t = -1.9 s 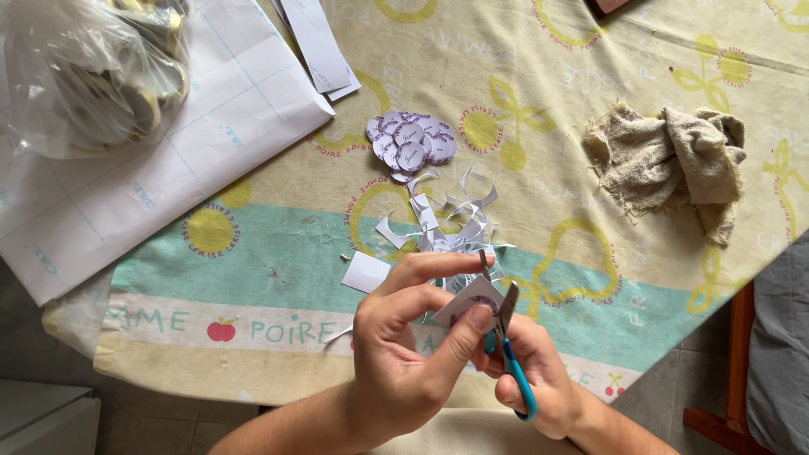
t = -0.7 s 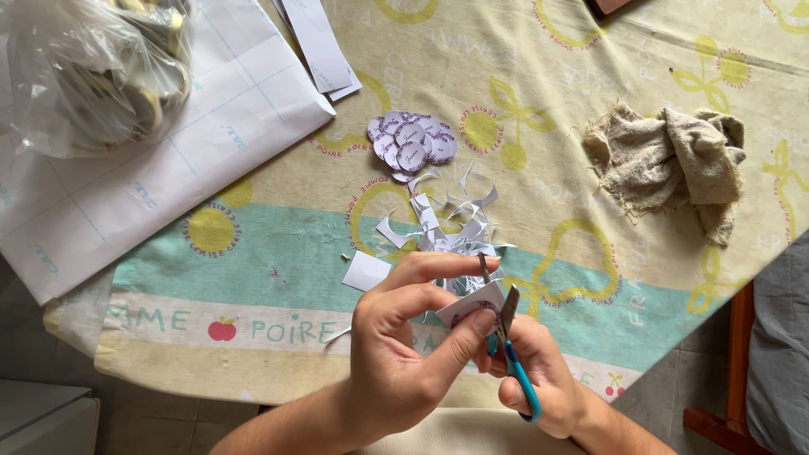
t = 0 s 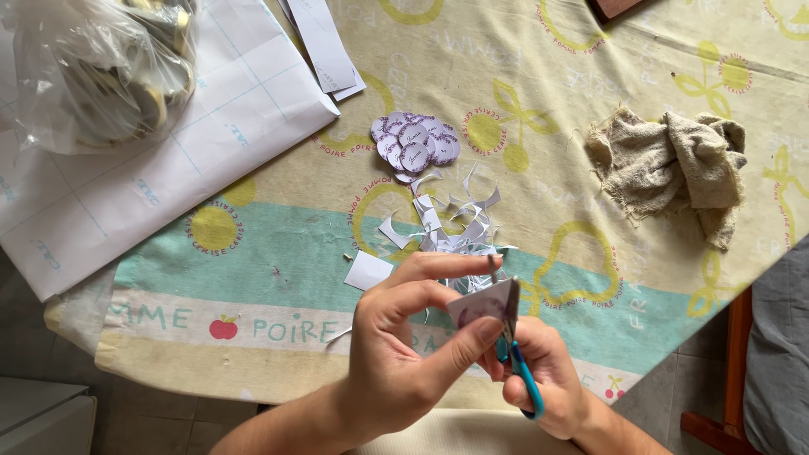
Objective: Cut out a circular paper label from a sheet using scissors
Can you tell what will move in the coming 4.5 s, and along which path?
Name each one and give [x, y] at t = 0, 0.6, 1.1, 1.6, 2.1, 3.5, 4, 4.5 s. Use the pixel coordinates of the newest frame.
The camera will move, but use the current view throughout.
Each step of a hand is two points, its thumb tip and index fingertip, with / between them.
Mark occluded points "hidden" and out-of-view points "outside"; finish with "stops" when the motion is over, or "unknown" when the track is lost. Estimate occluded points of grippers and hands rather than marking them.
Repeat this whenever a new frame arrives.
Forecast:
left hand: [496, 322]/[474, 334] [486, 310]/[467, 333] [481, 309]/[460, 335] [492, 312]/[466, 340] stops
right hand: [513, 387]/[503, 377] [511, 383]/[483, 358] [509, 383]/[500, 375] [510, 386]/[485, 357] [510, 388]/[503, 374] [505, 385]/[491, 372] [508, 386]/[493, 375] [508, 389]/[490, 365]

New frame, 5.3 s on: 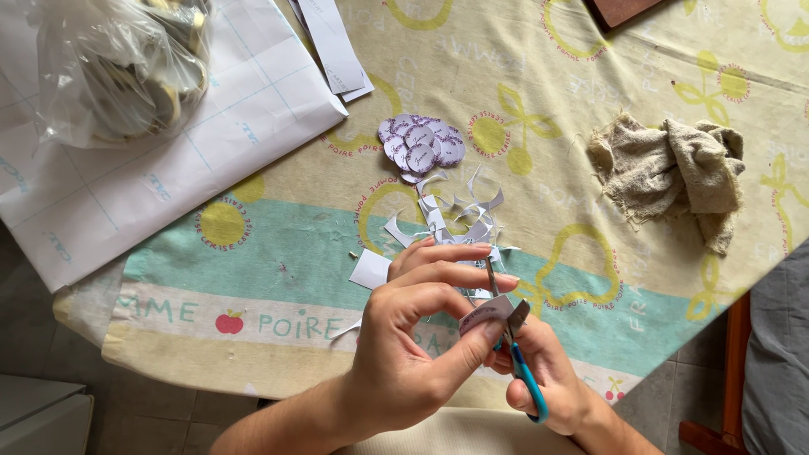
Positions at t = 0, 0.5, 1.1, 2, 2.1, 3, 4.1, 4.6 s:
left hand: [498, 320]/[478, 344] [496, 328]/[471, 352] [494, 306]/[485, 327] [494, 314]/[477, 332] [497, 316]/[473, 332] [490, 314]/[481, 340] [494, 326]/[476, 348] [494, 313]/[478, 341]
right hand: [514, 389]/[475, 344] [516, 395]/[463, 338] [514, 376]/[486, 349] [512, 380]/[506, 371] [514, 378]/[498, 364] [516, 383]/[513, 374] [518, 394]/[514, 379] [514, 382]/[488, 347]

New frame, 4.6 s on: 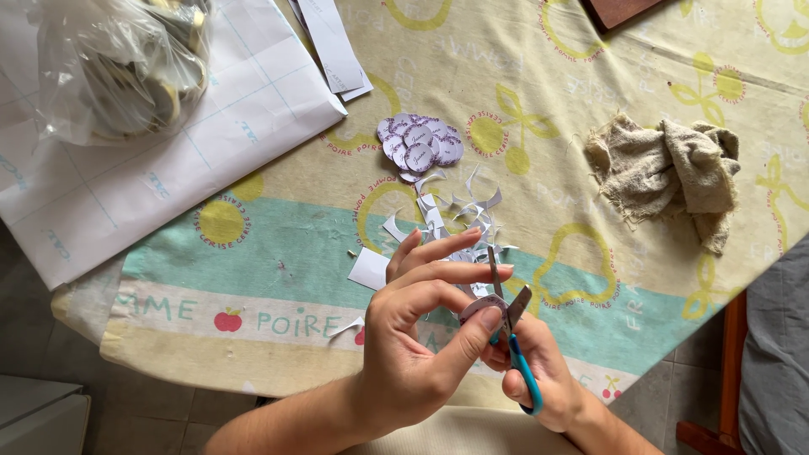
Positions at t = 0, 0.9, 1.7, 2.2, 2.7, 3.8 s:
right hand: [513, 379]/[487, 345] [514, 388]/[470, 334] [516, 384]/[471, 329] [518, 387]/[470, 338] [512, 374]/[490, 359] [511, 374]/[494, 360]

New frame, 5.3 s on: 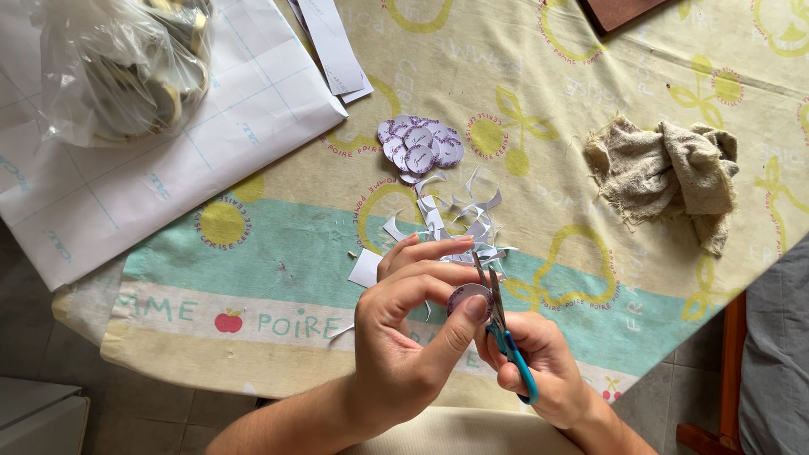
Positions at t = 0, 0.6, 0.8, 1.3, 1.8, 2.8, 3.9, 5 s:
teal-handled scissors: [501, 329] [500, 331] [531, 328] [559, 286] [536, 235] [550, 244] [501, 271] [543, 268]
paper label with purple print: [470, 303] [466, 300] [468, 301] [517, 305] [501, 255] [492, 257] [477, 253] [487, 268]
left hand: [481, 300]/[469, 321] [479, 296]/[464, 321] [480, 298]/[456, 317] [537, 328]/[507, 339] [521, 266]/[497, 278] [502, 261]/[495, 265] [484, 257]/[460, 271] [496, 276]/[477, 276]
right hand: [508, 374]/[509, 367] [503, 376]/[510, 369] [540, 381]/[515, 374] [524, 306]/[531, 311] [501, 264]/[510, 261] [506, 264]/[510, 268] [501, 318]/[492, 317] [520, 306]/[513, 313]

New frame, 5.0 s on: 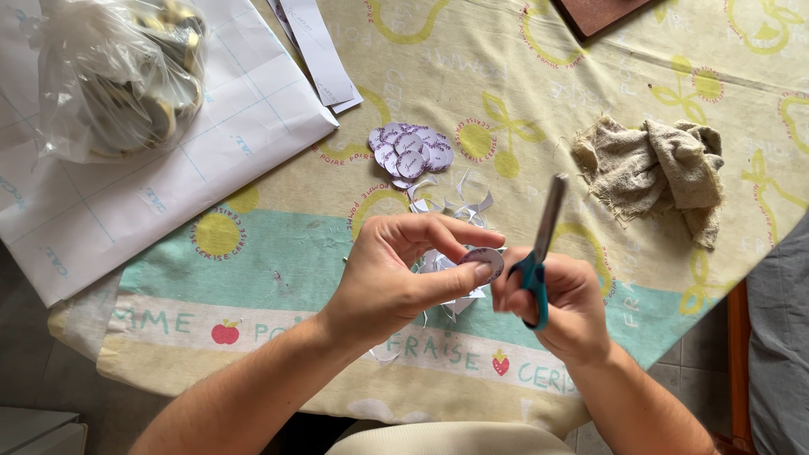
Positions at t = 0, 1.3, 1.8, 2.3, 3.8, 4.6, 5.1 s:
teal-handled scissors: [537, 263] [562, 207] [546, 214] [522, 222] [500, 273] [477, 275] [479, 280]
paper label with purple print: [482, 264] [407, 146] stops
paper label with purple print: [362, 278] [362, 278] [368, 284] [490, 241] [455, 233] [454, 250] [453, 252]
left hand: [491, 271]/[472, 272] [373, 189]/[369, 189] [348, 301]/[355, 265] [492, 263]/[465, 281] [453, 240]/[449, 246] [460, 258]/[452, 277] [459, 261]/[450, 275]
right hand: [517, 301]/[511, 311] [523, 227]/[526, 230] [512, 232]/[517, 235] [502, 258]/[502, 261] [507, 319]/[471, 315] [479, 319]/[463, 318] [483, 323]/[474, 323]

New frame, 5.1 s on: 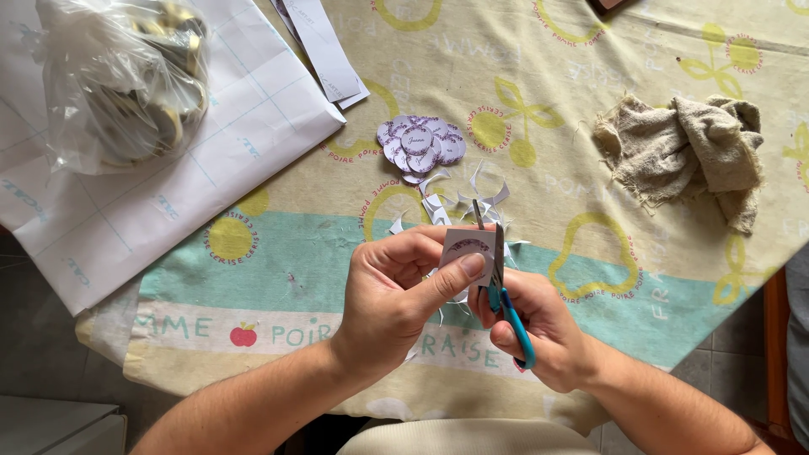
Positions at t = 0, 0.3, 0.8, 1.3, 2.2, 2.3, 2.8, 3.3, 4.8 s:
teal-handled scissors: [497, 283] [497, 285] [502, 290] [504, 295] [505, 290] [505, 290] [508, 294] stops
paper label with purple print: [468, 257] [468, 260] [468, 264] [475, 272] [473, 268] [474, 268] [477, 275] [469, 273] [465, 282]
left hand: [475, 266]/[465, 281] [475, 270]/[462, 282] [477, 273]/[463, 285] [485, 282]/[473, 297] [477, 276]/[471, 285] [478, 276]/[470, 286] [481, 280]/[471, 292] [474, 275]/[467, 285] [477, 277]/[466, 288]
right hand: [502, 330]/[493, 326] [503, 335]/[495, 334] [506, 341]/[506, 339] [509, 346]/[489, 329] [512, 344]/[511, 342] [511, 343]/[512, 343] [515, 346]/[506, 335] [513, 350]/[514, 346] [513, 356]/[516, 346]

